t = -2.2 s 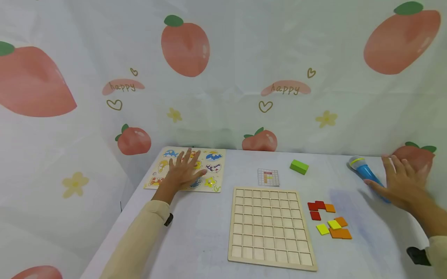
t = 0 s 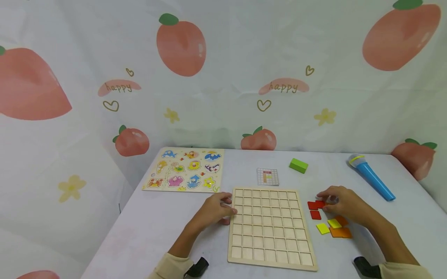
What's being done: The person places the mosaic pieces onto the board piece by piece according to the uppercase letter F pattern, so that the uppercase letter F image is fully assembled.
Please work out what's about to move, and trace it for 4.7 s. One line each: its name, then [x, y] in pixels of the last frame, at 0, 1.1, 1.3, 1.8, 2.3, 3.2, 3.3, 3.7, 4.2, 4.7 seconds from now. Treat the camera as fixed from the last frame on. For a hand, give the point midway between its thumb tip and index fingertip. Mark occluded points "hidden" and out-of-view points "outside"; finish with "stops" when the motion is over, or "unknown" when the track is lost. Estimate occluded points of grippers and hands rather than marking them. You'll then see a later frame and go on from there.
red square mosaic tile: [320, 205] [313, 201] [307, 201] [294, 200] [282, 198] [267, 201] [266, 201] [260, 201] [256, 201] [256, 201]
right hand: [320, 206] [312, 204] [306, 204] [292, 202] [281, 200] [264, 205] [263, 204] [258, 204] [254, 203] [254, 203]

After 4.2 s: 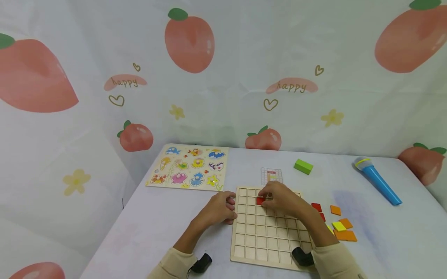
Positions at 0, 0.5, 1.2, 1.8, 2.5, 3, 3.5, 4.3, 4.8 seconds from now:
red square mosaic tile: [316, 207] [316, 207] [316, 207] [316, 207] [316, 207] [316, 205] [317, 205] [317, 203] [310, 200]
right hand: [258, 203] [258, 203] [275, 202] [297, 201] [315, 202] [315, 205] [318, 206] [316, 205] [309, 203]

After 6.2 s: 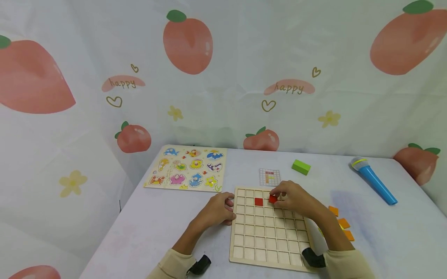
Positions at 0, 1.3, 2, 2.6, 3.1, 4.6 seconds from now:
right hand: [270, 202] [265, 203] [271, 203] [290, 209] [302, 211] [317, 216]

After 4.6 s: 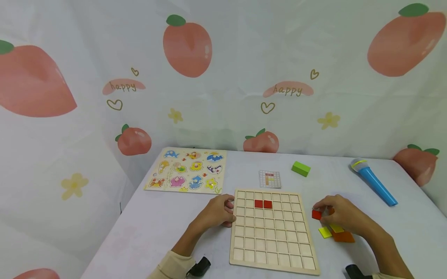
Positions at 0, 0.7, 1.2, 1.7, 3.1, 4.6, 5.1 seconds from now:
red square mosaic tile: [316, 215] [314, 212] [311, 209] [303, 204] [280, 205] stops
right hand: [317, 217] [315, 215] [311, 211] [303, 208] [279, 208] [291, 207] [310, 210]

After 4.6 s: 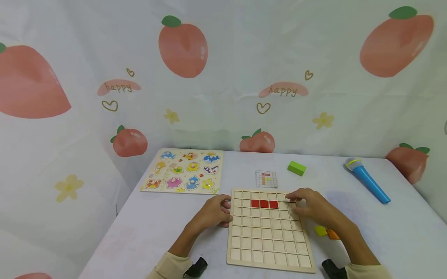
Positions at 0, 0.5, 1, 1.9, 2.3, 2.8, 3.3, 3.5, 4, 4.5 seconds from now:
orange square mosaic tile: [329, 209] [329, 209] [329, 209] [329, 210] [330, 210] [330, 210] [329, 210] [328, 210] [325, 209] [318, 208]
right hand: [288, 206] [305, 208] [317, 209] [327, 211] [330, 212] [330, 214] [329, 214] [328, 213] [325, 211] [319, 211]

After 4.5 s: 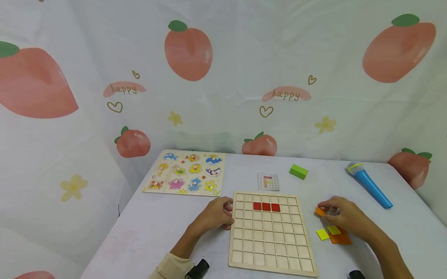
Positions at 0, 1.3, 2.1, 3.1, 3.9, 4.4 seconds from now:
orange square mosaic tile: [320, 212] [297, 207] [278, 208] [261, 211] [258, 214] [258, 215]
right hand: [320, 214] [295, 210] [276, 209] [259, 214] [256, 216] [263, 215]

